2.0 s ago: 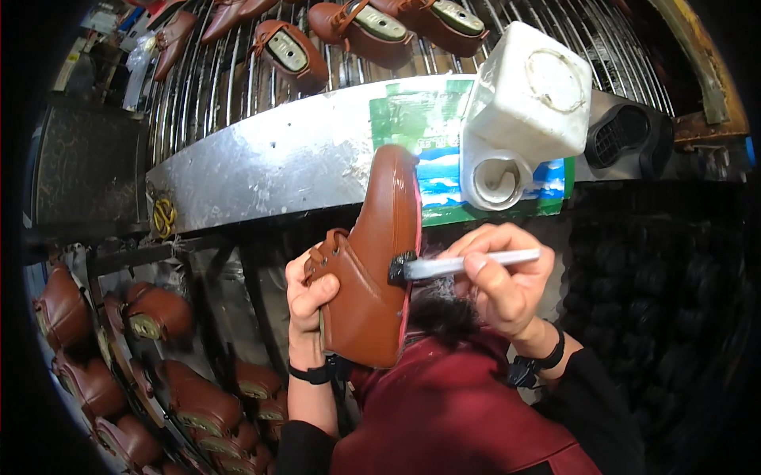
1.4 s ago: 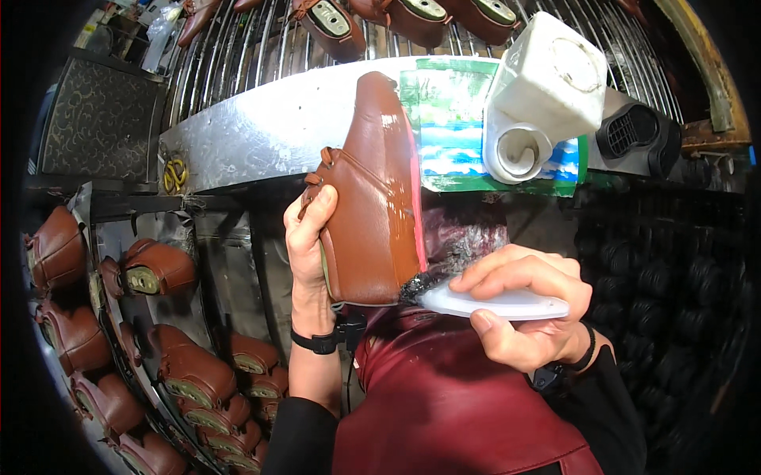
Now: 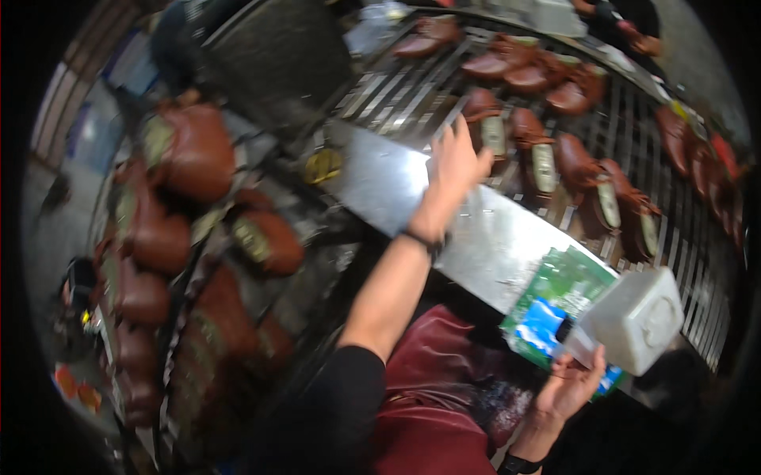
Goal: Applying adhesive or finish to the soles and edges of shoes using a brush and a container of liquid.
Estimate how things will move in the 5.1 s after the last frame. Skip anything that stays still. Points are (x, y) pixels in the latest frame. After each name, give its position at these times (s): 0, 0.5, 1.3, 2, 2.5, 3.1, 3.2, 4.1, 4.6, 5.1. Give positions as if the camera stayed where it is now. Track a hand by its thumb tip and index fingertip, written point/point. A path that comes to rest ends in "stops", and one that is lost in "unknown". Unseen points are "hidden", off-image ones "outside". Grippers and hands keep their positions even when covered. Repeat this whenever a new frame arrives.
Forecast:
white-handled brush with black bristles: (579, 343) (577, 376) (565, 374) (546, 300) (476, 426) (512, 433) (522, 433) (581, 375) (572, 378) (498, 440)
brown leather shoe on a last: (264, 237) (265, 236) (456, 339) (457, 337) (463, 339) (477, 338) (483, 336) (469, 320) (475, 357) (472, 338)
left hand: (478, 149)/(454, 130) (247, 208)/(251, 213) (448, 333)/(454, 326) (453, 333)/(459, 330) (462, 328)/(472, 320) (468, 322)/(490, 304) (474, 314)/(497, 295) (444, 342)/(451, 296) (448, 364)/(470, 329) (457, 324)/(476, 303)
right hand: (604, 349)/(591, 341) (593, 379)/(589, 373) (584, 374)/(573, 371) (550, 296)/(544, 297) (470, 426)/(480, 417) (502, 440)/(511, 425) (510, 443)/(521, 424) (588, 370)/(583, 368) (593, 375)/(580, 377) (500, 434)/(503, 429)

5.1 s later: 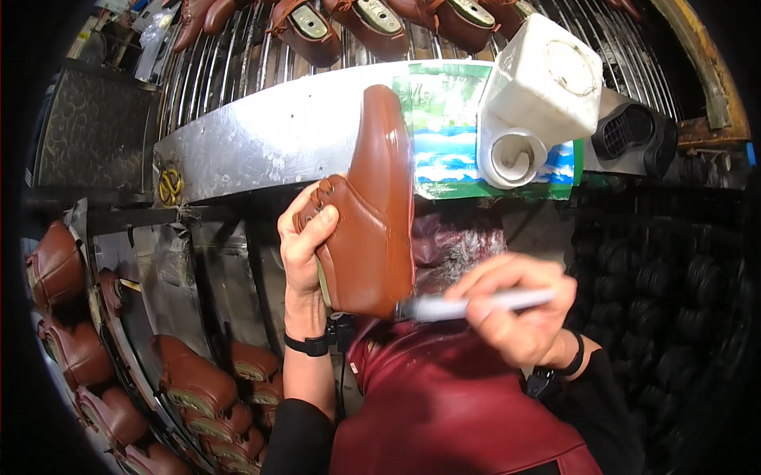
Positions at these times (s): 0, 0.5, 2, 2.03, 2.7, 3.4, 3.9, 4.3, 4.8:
white-handled brush with black bristles: (476, 305) (497, 277) (498, 176) (505, 181) (539, 174) (433, 189) (425, 148) (444, 325) (465, 289)
brown leather shoe on a last: (370, 214) (357, 195) (283, 40) stops
brown leather shoe on a last: (254, 362) (254, 362) (264, 395) (259, 391) (276, 227) (359, 206) (359, 202) (360, 213) (365, 205)
left hand: (332, 210)/(344, 177) (312, 186)/(340, 171) (256, 352)/(242, 362) (250, 352)/(243, 361) (284, 283)/(278, 245) (350, 223)/(343, 209) (354, 216)/(350, 199) (356, 209)/(349, 186) (356, 199)/(351, 158)
right hand: (471, 297)/(471, 288) (493, 296)/(482, 257) (529, 159)/(511, 160) (533, 163)/(515, 165) (525, 167)/(529, 164) (446, 171)/(435, 175) (428, 133)/(423, 143) (437, 326)/(438, 308) (460, 304)/(458, 280)

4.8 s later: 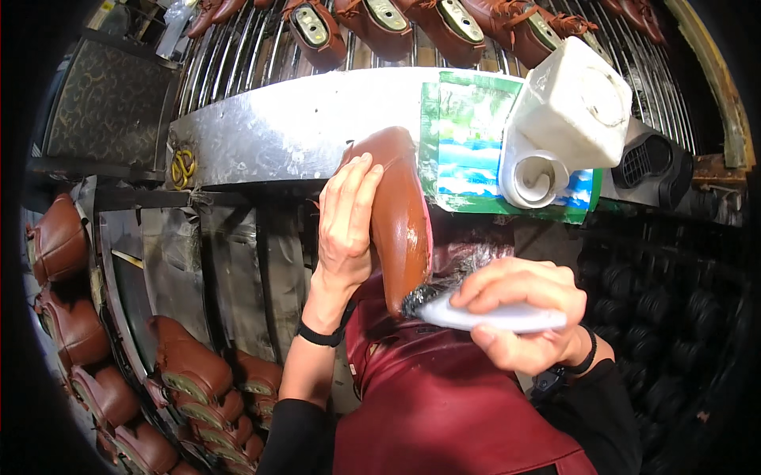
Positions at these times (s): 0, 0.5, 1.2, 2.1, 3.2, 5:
white-handled brush with black bristles: (483, 312) (505, 160) (553, 200) (485, 326) (486, 191) (546, 202)
brown leather shoe on a last: (392, 217) (394, 118) (401, 238) (385, 225) (324, 116) (317, 26)
brown leather shoe on a last: (257, 374) (257, 374) (257, 374) (257, 374) hidden (300, 226)
left hand: (377, 204)/(377, 164) (377, 164)/(367, 89) (371, 274)/(363, 226) (340, 223)/(358, 190) (285, 115)/(285, 97) (278, 213)/(299, 182)
right hand: (475, 326)/(478, 303) (504, 183)/(500, 160) (577, 187)/(560, 194) (475, 336)/(477, 326) (512, 182)/(497, 190) (553, 194)/(543, 194)

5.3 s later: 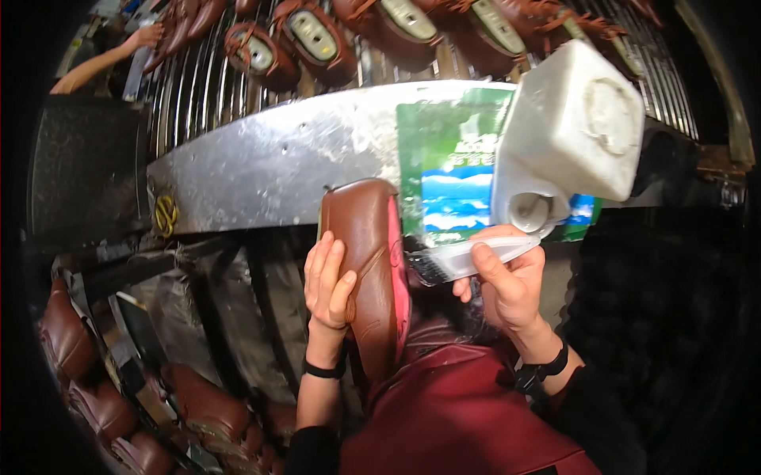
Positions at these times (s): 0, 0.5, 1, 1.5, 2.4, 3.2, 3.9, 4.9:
white-handled brush with black bristles: (468, 258) (421, 166) (435, 403) (466, 395) (553, 239) (483, 338) (467, 408) (494, 233)
brown leather shoe on a last: (366, 273) (360, 277) (363, 286) (374, 286) (346, 239) (384, 285) (357, 277) (229, 70)
left hand: (350, 269)/(347, 270) (354, 272)/(348, 272) (354, 264)/(348, 256) (351, 257)/(350, 232) (324, 292)/(290, 229) (344, 309)/(344, 254) (313, 269)/(338, 246) (216, 59)/(202, 62)
right hand: (485, 245)/(474, 240) (412, 157)/(414, 163) (423, 405)/(427, 389) (451, 403)/(451, 388) (552, 231)/(550, 225) (482, 340)/(481, 332) (458, 415)/(454, 406) (524, 222)/(508, 230)

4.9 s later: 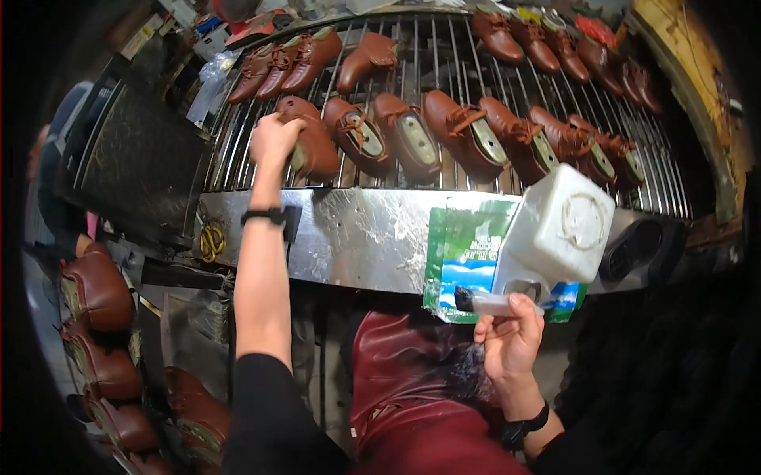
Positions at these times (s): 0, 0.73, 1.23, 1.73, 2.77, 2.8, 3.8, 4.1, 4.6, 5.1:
white-handled brush with black bristles: (493, 304) (493, 319) (534, 302) (493, 314) (435, 422) (434, 428) (474, 285) (545, 313) (516, 298) (454, 402)
brown leather shoe on a last: (307, 139) (331, 143) stops
brown leather shoe on a last: hidden (282, 460) (294, 378) (380, 336) (387, 333) (387, 334) (374, 240) (372, 279) (408, 344) (398, 338)
left hand: (299, 127)/(285, 123) (265, 457)/(257, 457) (293, 393)/(285, 368) (372, 324)/(368, 317) (377, 322)/(376, 308) (377, 323)/(376, 308) (373, 285)/(360, 233) (360, 324)/(338, 274) (383, 367)/(383, 327) (364, 336)/(378, 308)
right hand: (515, 297)/(503, 303) (512, 307)/(502, 307) (529, 299)/(533, 294) (514, 301)/(500, 302) (427, 431)/(429, 421) (428, 434)/(430, 424) (471, 293)/(467, 279) (546, 308)/(544, 301) (542, 288)/(526, 291) (454, 400)/(454, 396)

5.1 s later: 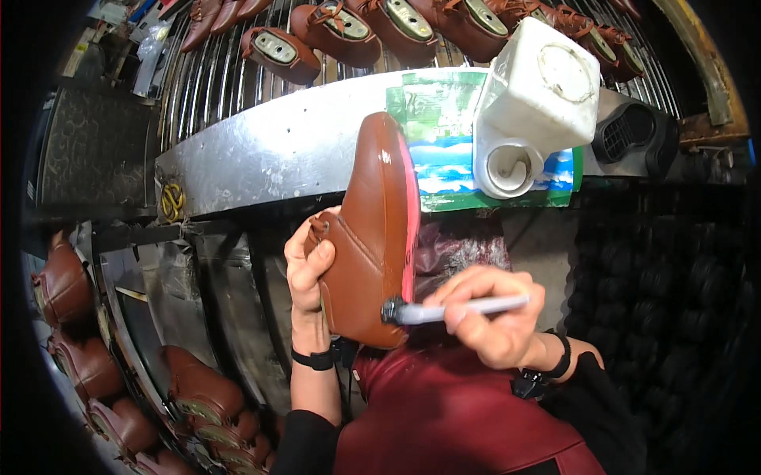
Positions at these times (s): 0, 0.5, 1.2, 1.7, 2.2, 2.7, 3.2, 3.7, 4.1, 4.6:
white-handled brush with black bristles: (452, 310) (471, 332) (429, 194) (482, 166) (508, 170) (551, 182) (523, 188) (410, 189) (408, 182) (449, 329)
brown leather shoe on a last: (371, 240) (356, 227) (348, 204) (241, 80) (253, 61) stops
brown leather shoe on a last: hidden (270, 446) hidden hidden hidden (302, 349) (277, 233) (353, 237) (349, 234) (353, 242)
left hand: (328, 243)/(342, 208) (310, 216)/(327, 198) (296, 205)/(306, 180) (237, 54)/(221, 55) (283, 395)/(282, 399) (290, 356)/(284, 339) (239, 238)/(258, 206) (344, 241)/(338, 235) (344, 236)/(339, 228) (343, 227)/(340, 211)
right hand: (451, 307)/(451, 302) (456, 342)/(460, 320) (462, 172)/(437, 184) (514, 155)/(496, 162) (546, 158)/(520, 158) (550, 176)/(552, 169) (539, 176)/(524, 179) (407, 182)/(406, 179) (409, 170)/(407, 173) (434, 345)/(432, 327)

